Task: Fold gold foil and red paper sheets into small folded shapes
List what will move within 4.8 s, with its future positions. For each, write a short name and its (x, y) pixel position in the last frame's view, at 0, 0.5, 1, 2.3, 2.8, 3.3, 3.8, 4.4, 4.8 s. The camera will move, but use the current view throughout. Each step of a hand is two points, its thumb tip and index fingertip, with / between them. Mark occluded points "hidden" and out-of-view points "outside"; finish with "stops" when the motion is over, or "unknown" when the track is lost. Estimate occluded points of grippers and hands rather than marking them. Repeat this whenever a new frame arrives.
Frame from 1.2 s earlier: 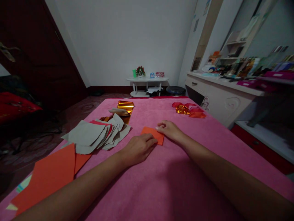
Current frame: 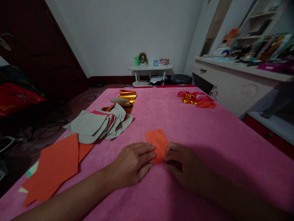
folded orange-red paper: (157, 145) (158, 143) (158, 142) (158, 142) (157, 140) (156, 141) (160, 140) (159, 141) (161, 143)
left hand: (151, 165)/(157, 156) (154, 154)/(155, 159) (154, 151)/(151, 156) (156, 151)/(151, 152) (156, 151)/(156, 153) (161, 158)/(160, 157) (159, 163)/(162, 160) (156, 162)/(165, 156) (158, 156)/(157, 146)
right hand: (170, 164)/(167, 165) (169, 161)/(169, 165) (169, 158)/(168, 161) (167, 163)/(164, 166) (164, 164)/(158, 156) (171, 156)/(160, 151) (169, 149)/(163, 154) (168, 148)/(161, 143) (170, 156)/(166, 156)

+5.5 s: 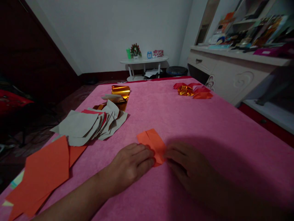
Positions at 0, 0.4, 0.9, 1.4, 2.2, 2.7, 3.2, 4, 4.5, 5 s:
folded orange-red paper: (153, 145) (155, 146) (156, 145) (156, 145) (156, 145) (156, 144) (152, 142) (156, 141) stops
left hand: (152, 164)/(154, 163) (150, 161)/(156, 163) (154, 157)/(153, 159) (153, 155)/(148, 160) (154, 154)/(148, 158) (151, 154)/(150, 151) (158, 163)/(158, 162) (155, 162)/(159, 154) (154, 165)/(158, 157) (151, 164)/(157, 157)
right hand: (174, 160)/(164, 160) (175, 167)/(163, 165) (175, 171)/(162, 166) (176, 170)/(163, 165) (176, 170)/(163, 166) (173, 172)/(159, 164) (164, 148)/(159, 148) (175, 148)/(162, 149) (163, 145)/(162, 149) (163, 145)/(164, 150)

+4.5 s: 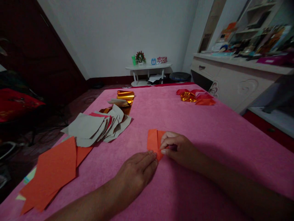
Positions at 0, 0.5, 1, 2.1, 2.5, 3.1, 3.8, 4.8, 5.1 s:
folded orange-red paper: (157, 144) (157, 144) (156, 144) (156, 142) (157, 142) (163, 144) (166, 146) (155, 167) (146, 167)
left hand: (156, 169)/(160, 161) (154, 168)/(159, 161) (154, 169)/(160, 163) (160, 163)/(165, 158) (159, 167)/(165, 160) (161, 158)/(159, 160) (155, 142)/(151, 144) (154, 139)/(152, 145) (158, 150)/(158, 155)
right hand: (165, 150)/(164, 154) (166, 150)/(166, 155) (165, 151)/(165, 154) (164, 149)/(165, 153) (165, 136)/(164, 133) (156, 135)/(159, 134) (168, 139)/(170, 136) (161, 150)/(168, 154) (171, 152)/(167, 156)

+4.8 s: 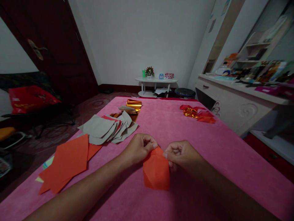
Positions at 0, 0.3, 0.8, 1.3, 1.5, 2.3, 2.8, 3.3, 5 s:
folded orange-red paper: (156, 169) (149, 168) (152, 173) (152, 168) (154, 167) (153, 165) stops
left hand: (158, 144)/(155, 150) (160, 155)/(160, 159) (159, 161)/(163, 163) (140, 190)/(156, 172) (142, 184)/(156, 170) (146, 178)/(146, 183) (144, 173)/(144, 179) (143, 174)/(142, 178) (135, 168)/(154, 174)
right hand: (163, 154)/(168, 160) (171, 158)/(168, 161) (170, 177)/(164, 177) (166, 182)/(158, 178) (164, 181)/(156, 177) (158, 179)/(159, 184) (160, 175)/(161, 182) (160, 175)/(160, 181) (152, 178)/(150, 182)

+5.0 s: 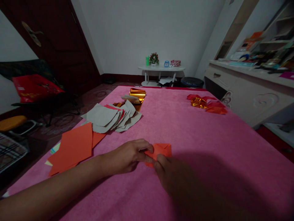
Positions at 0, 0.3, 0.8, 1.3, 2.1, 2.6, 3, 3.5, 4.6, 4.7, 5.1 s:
folded orange-red paper: (158, 153) (157, 148) (158, 144) (159, 144) (160, 144) (160, 143) (160, 142) (157, 144) (162, 143) (162, 142) (164, 139)
left hand: (139, 157)/(159, 164) (141, 157)/(157, 162) (154, 162)/(158, 157) (157, 153)/(157, 155) (157, 149)/(155, 153) (158, 149)/(162, 151) (159, 149)/(161, 151) (141, 137)/(154, 137) (154, 148)/(159, 144) (155, 148)/(159, 143) (157, 138)/(155, 143)
right hand: (156, 167)/(155, 171) (161, 158)/(162, 163) (170, 154)/(171, 159) (169, 156)/(169, 158) (167, 156)/(169, 159) (166, 154)/(165, 159) (164, 161)/(159, 162) (164, 158)/(160, 161) (175, 149)/(169, 150) (175, 148)/(169, 149) (174, 142)/(173, 149)

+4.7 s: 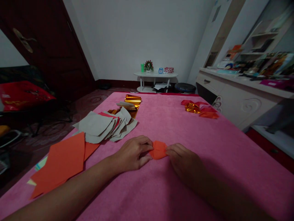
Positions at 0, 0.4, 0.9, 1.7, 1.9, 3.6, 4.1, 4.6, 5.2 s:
folded orange-red paper: (158, 150) (160, 147) (160, 146) (159, 141) (159, 143) (162, 140) (164, 140) (165, 137) (165, 138)
left hand: (151, 158)/(155, 152) (153, 146)/(152, 152) (154, 144)/(149, 145) (155, 140)/(152, 142) (157, 143)/(155, 145) (157, 144)/(159, 136) (156, 140)/(158, 138) (157, 141)/(157, 139) (155, 142)/(159, 143)
right hand: (172, 156)/(166, 157) (171, 150)/(170, 157) (171, 148)/(172, 153) (165, 142)/(166, 144) (164, 143)/(165, 146) (171, 138)/(174, 146) (170, 136)/(170, 143) unknown

